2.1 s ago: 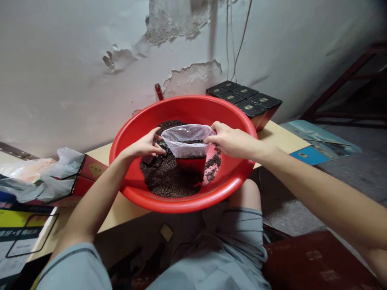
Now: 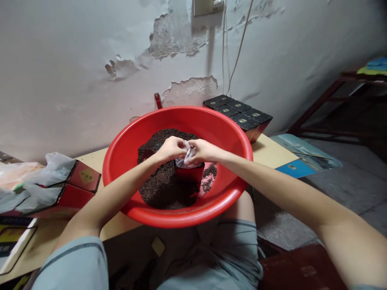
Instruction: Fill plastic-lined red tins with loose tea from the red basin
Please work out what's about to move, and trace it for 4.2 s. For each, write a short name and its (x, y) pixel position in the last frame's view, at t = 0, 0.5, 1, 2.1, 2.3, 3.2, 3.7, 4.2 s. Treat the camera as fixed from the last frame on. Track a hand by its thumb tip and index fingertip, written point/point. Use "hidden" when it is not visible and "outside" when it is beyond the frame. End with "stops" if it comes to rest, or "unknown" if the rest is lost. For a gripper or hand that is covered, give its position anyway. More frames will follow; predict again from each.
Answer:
red rectangular tea tin: (189, 175) (189, 170) (195, 171) (191, 177) (194, 177) (194, 176) (190, 176) (197, 179)
translucent plastic liner bag: (188, 155) (186, 159) (192, 165) (194, 160) (198, 160) (197, 168) (191, 165) (192, 165)
left hand: (187, 154)/(188, 153) (188, 177)/(186, 150) (181, 157)/(196, 150) (199, 172)/(183, 145) (198, 177)/(191, 149) (187, 177)/(200, 174) (156, 157)/(152, 150) unknown
right hand: (186, 164)/(183, 153) (188, 154)/(189, 159) (192, 161)/(192, 166) (194, 154)/(194, 156) (194, 156)/(195, 158) (201, 175)/(197, 172) (197, 185)/(189, 164) (208, 171)/(193, 163)

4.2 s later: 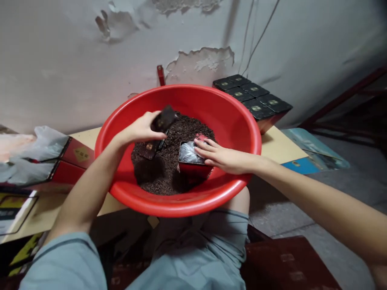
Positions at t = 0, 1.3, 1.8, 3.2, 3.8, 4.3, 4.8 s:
red rectangular tea tin: (194, 168) (194, 161) (189, 164) (331, 125) (292, 126) (282, 126) hidden
black tin lid: hidden (200, 154) (198, 151) (340, 110) (298, 116) (275, 108) hidden
right hand: (207, 161)/(192, 151) (200, 167)/(201, 142) (201, 163)/(200, 137) (336, 120)/(348, 98) (297, 127)/(307, 112) (263, 108)/(249, 93) (131, 152)/(109, 142)

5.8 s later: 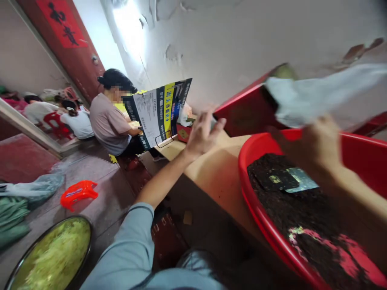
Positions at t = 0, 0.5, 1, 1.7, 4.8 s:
red rectangular tea tin: (251, 109) (382, 194) outside outside (356, 250)
translucent plastic liner bag: (314, 95) outside outside outside (368, 243)
left hand: (224, 122)/(221, 103) outside outside outside (321, 185)/(322, 183)
right hand: (269, 132)/(274, 121) (386, 196)/(375, 184) unknown

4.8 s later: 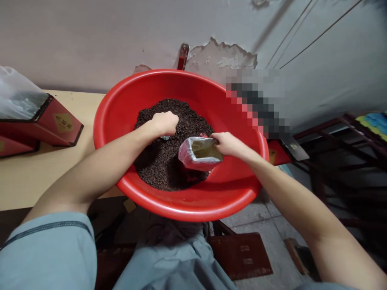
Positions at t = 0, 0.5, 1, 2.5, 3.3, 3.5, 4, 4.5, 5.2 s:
red rectangular tea tin: (198, 160) (215, 142) (212, 140) (192, 148) (192, 142) (189, 143) (192, 146) stops
translucent plastic liner bag: (200, 152) (221, 131) (216, 130) (193, 142) (192, 137) (189, 138) (194, 141) stops
left hand: (173, 130)/(174, 126) (166, 137)/(171, 132) unknown
right hand: (217, 145)/(210, 143) (237, 128)/(233, 126) (228, 126)/(223, 124) (203, 137)/(199, 136) (192, 155)/(191, 122) (190, 154)/(191, 121) (182, 166)/(178, 159) (169, 191)/(152, 170) (158, 193)/(152, 181)

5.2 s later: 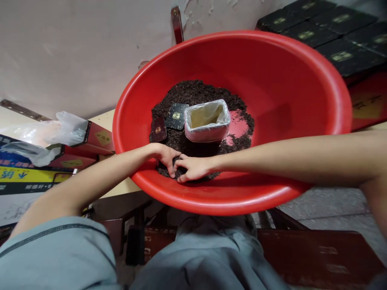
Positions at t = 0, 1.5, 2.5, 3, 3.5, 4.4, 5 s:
left hand: (173, 182)/(183, 162) (202, 113)/(206, 85) (209, 113)/(220, 109) (201, 107)/(216, 103) (195, 101)/(208, 99) (184, 97)/(196, 86) (180, 105)/(194, 100)
right hand: (179, 184)/(174, 173) (199, 108)/(197, 97) (231, 148)/(229, 145) (209, 159)/(212, 158) unknown

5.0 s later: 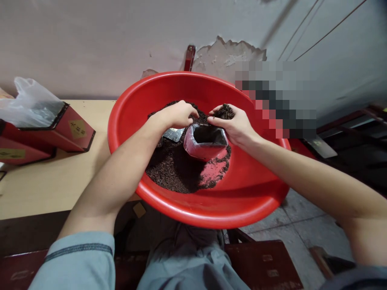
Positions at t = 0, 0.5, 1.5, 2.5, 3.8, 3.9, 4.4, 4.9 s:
left hand: (189, 120)/(198, 119) (187, 116)/(197, 114) (186, 119)/(193, 118) (190, 119)/(194, 120) (194, 115)/(192, 115) (194, 116)/(191, 115) (192, 116)/(193, 115) (186, 116)/(187, 115)
right hand: (206, 120)/(214, 114) (175, 183)/(168, 163) (161, 190)/(155, 182) (196, 132)/(191, 129) (188, 163)/(180, 159) (178, 178)/(173, 169) (164, 190)/(169, 179) (167, 178)/(167, 172)

